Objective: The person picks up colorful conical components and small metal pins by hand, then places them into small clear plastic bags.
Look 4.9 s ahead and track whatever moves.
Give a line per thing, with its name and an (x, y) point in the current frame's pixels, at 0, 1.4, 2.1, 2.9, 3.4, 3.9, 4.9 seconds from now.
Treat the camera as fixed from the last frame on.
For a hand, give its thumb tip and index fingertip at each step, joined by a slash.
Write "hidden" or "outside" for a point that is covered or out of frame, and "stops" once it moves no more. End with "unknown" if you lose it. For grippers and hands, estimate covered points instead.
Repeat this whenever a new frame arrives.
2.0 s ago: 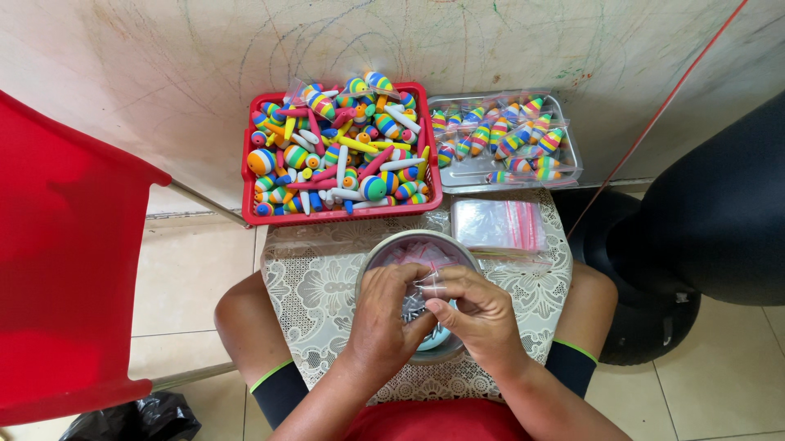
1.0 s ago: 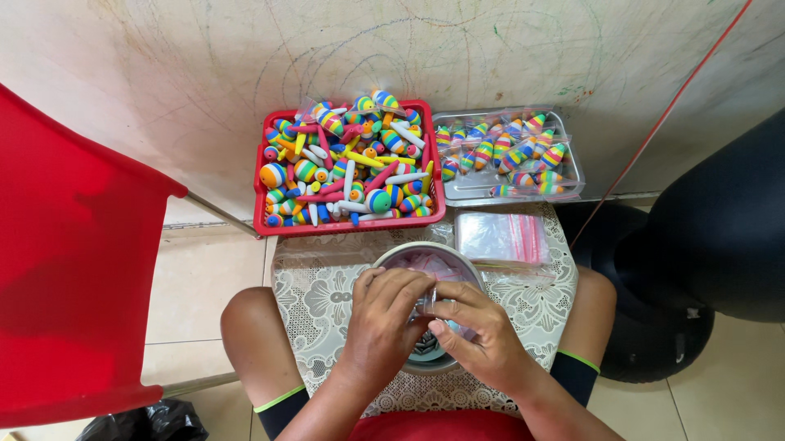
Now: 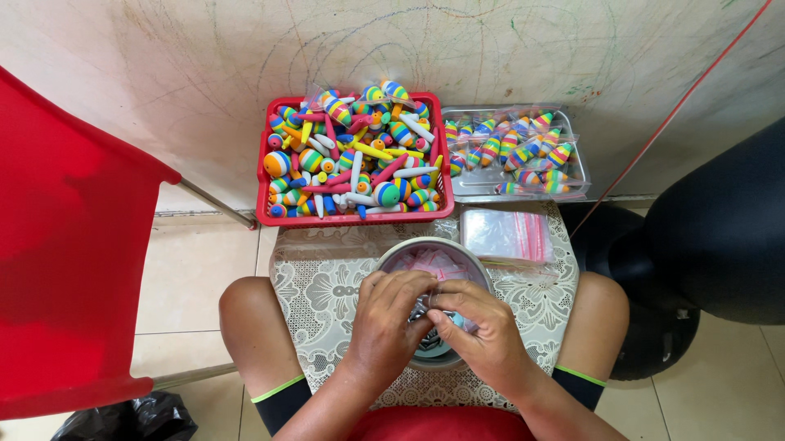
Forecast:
small clear zip bag: (434, 303) (431, 301) (408, 291) (414, 298) (416, 298) (417, 298) (422, 269)
left hand: (440, 307)/(435, 284) (436, 306)/(429, 283) (429, 300)/(415, 272) (435, 308)/(421, 282) (436, 309)/(423, 284) (437, 309)/(423, 284) (442, 283)/(428, 249)
right hand: (433, 312)/(427, 308) (435, 309)/(425, 299) (449, 258)/(445, 243) (291, 128)/(276, 127) (284, 135)/(276, 143) (276, 127)/(274, 126) (466, 273)/(462, 257)

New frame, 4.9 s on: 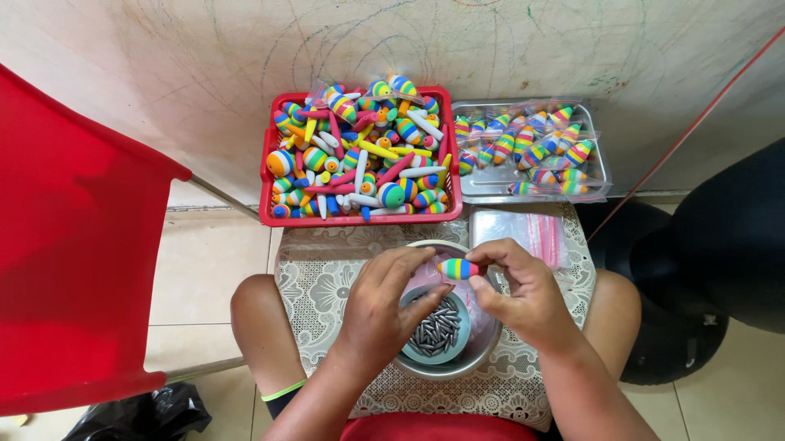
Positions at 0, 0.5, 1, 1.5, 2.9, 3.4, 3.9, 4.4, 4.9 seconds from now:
small clear zip bag: (426, 274) (446, 291) (443, 285) (444, 283) (440, 290) (444, 304) (447, 308) (448, 309) (442, 305)
rainbow-striped conical float: (457, 268) (454, 289) (435, 291) (426, 282) (418, 297) (418, 310) (423, 314) (429, 314) (435, 314)
left hand: (446, 289)/(432, 254) (463, 302)/(454, 265) (452, 301)/(431, 244) (447, 296)/(426, 244) (448, 289)/(443, 292) (453, 299)/(450, 298) (457, 305)/(452, 306) (455, 304)/(451, 303) (431, 288)/(430, 291)
right hand: (472, 279)/(468, 262) (456, 302)/(456, 279) (464, 298)/(453, 298) (472, 301)/(459, 298) (468, 305)/(468, 285) (458, 305)/(453, 303) (457, 307)/(460, 312) (456, 309)/(451, 312) (455, 315)/(459, 322)

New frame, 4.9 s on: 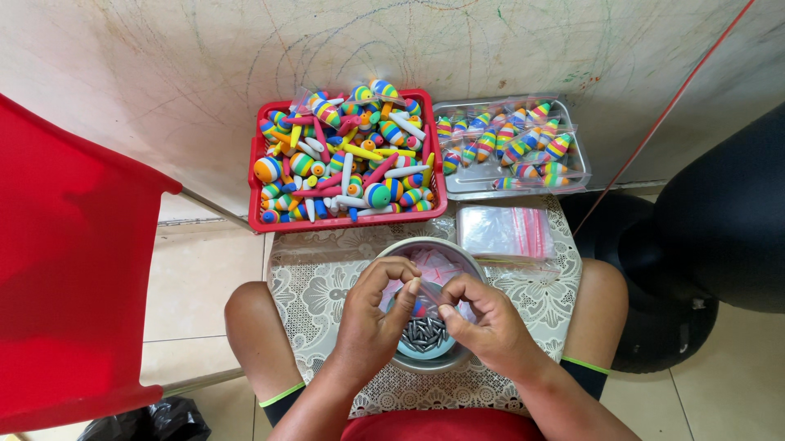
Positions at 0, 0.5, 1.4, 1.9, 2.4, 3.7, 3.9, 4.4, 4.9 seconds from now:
small clear zip bag: (426, 298) (439, 299) (520, 156) (507, 165) (500, 171) (513, 171) stops
rainbow-striped conical float: (420, 307) (459, 243) (510, 162) (503, 167) (497, 174) (506, 171) stops
left hand: (414, 282)/(414, 285) (422, 289)/(420, 290) (410, 284)/(404, 270) (414, 286)/(410, 274) (413, 284)/(408, 273) (377, 275)/(374, 264) (379, 279)/(376, 270) (493, 303)/(491, 260) (398, 296)/(398, 284)
right hand: (441, 308)/(445, 315) (421, 314)/(423, 297) (518, 145)/(523, 153) (509, 151)/(503, 152) (513, 161)/(515, 170) (528, 176)/(524, 164) (499, 221)/(502, 226) (443, 290)/(443, 257) (430, 274)/(417, 267)

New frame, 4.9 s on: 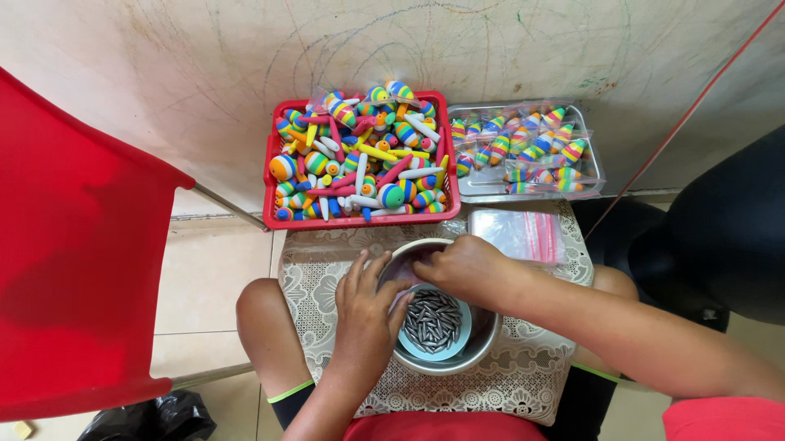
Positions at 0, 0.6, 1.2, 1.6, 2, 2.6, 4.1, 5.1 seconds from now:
small clear zip bag: hidden hidden (428, 262) (416, 270) (423, 267) (446, 286) (451, 295) (443, 293)
left hand: (409, 296)/(409, 285) (412, 298)/(409, 280) (421, 277)/(410, 274) (429, 279)/(420, 264) (420, 286)/(407, 257) (455, 301)/(453, 272) (443, 313)/(416, 257) (416, 288)/(419, 295)
right hand: (440, 275)/(427, 269) (429, 269)/(435, 262) (445, 267)/(438, 258) (432, 271)/(426, 263) (442, 263)/(438, 270) (444, 267)/(462, 298) (473, 308)/(456, 296) (471, 305)/(462, 292)

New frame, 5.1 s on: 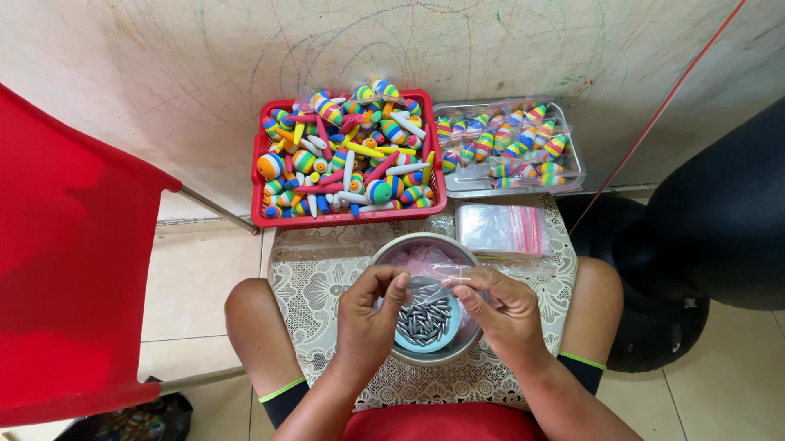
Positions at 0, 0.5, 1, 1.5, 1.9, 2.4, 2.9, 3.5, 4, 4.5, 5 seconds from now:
small clear zip bag: (430, 283) (441, 292) (433, 294) (431, 297) (424, 295) (407, 290) (417, 292) (417, 292) (417, 293) (402, 266) (416, 270)
rainbow-striped conical float: hidden hidden hidden hidden hidden hidden hidden hidden (423, 179) (443, 222) (428, 259)
left hand: (404, 279)/(407, 286) (445, 304)/(438, 268) (441, 301)/(435, 278) (440, 303)/(432, 275) (433, 299)/(427, 277) (425, 296)/(413, 268) (437, 300)/(425, 270) (437, 300)/(426, 271) (437, 300)/(426, 271) (421, 275)/(401, 241) (435, 278)/(421, 245)
right hand: (457, 294)/(449, 281) (444, 306)/(434, 287) (448, 302)/(433, 295) (443, 312)/(429, 298) (439, 304)/(425, 295) (470, 254)/(458, 244) (435, 217)/(428, 204) (411, 182)/(430, 180) (413, 183)/(421, 169) (450, 235)/(448, 212) (444, 266)/(430, 246)

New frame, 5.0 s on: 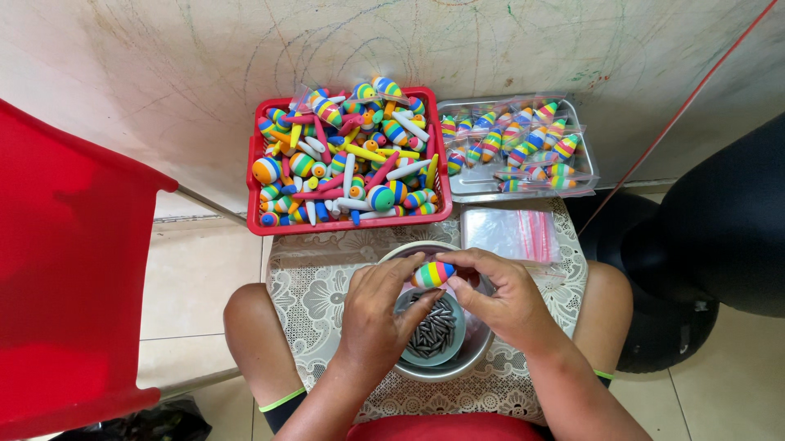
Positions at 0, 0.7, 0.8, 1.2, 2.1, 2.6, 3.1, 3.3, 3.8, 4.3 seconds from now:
rainbow-striped conical float: (433, 273) (432, 283) (429, 287) (409, 287) (407, 282) (407, 279) (401, 282) (403, 287) (413, 294) (405, 297)
left hand: (440, 294)/(425, 259) (443, 297)/(432, 260) (437, 299)/(433, 262) (433, 296)/(408, 244) (430, 287)/(405, 240) (428, 284)/(403, 238) (424, 290)/(391, 236) (427, 294)/(385, 235) (427, 295)/(408, 246) (424, 293)/(407, 246)
right hand: (450, 281)/(435, 260) (434, 298)/(441, 278) (433, 296)/(439, 289) (442, 292)/(436, 292) (604, 381)/(622, 383) (652, 395)/(645, 404) (529, 405)/(564, 400) (494, 307)/(491, 322) (437, 290)/(438, 293) (434, 295)/(433, 299)

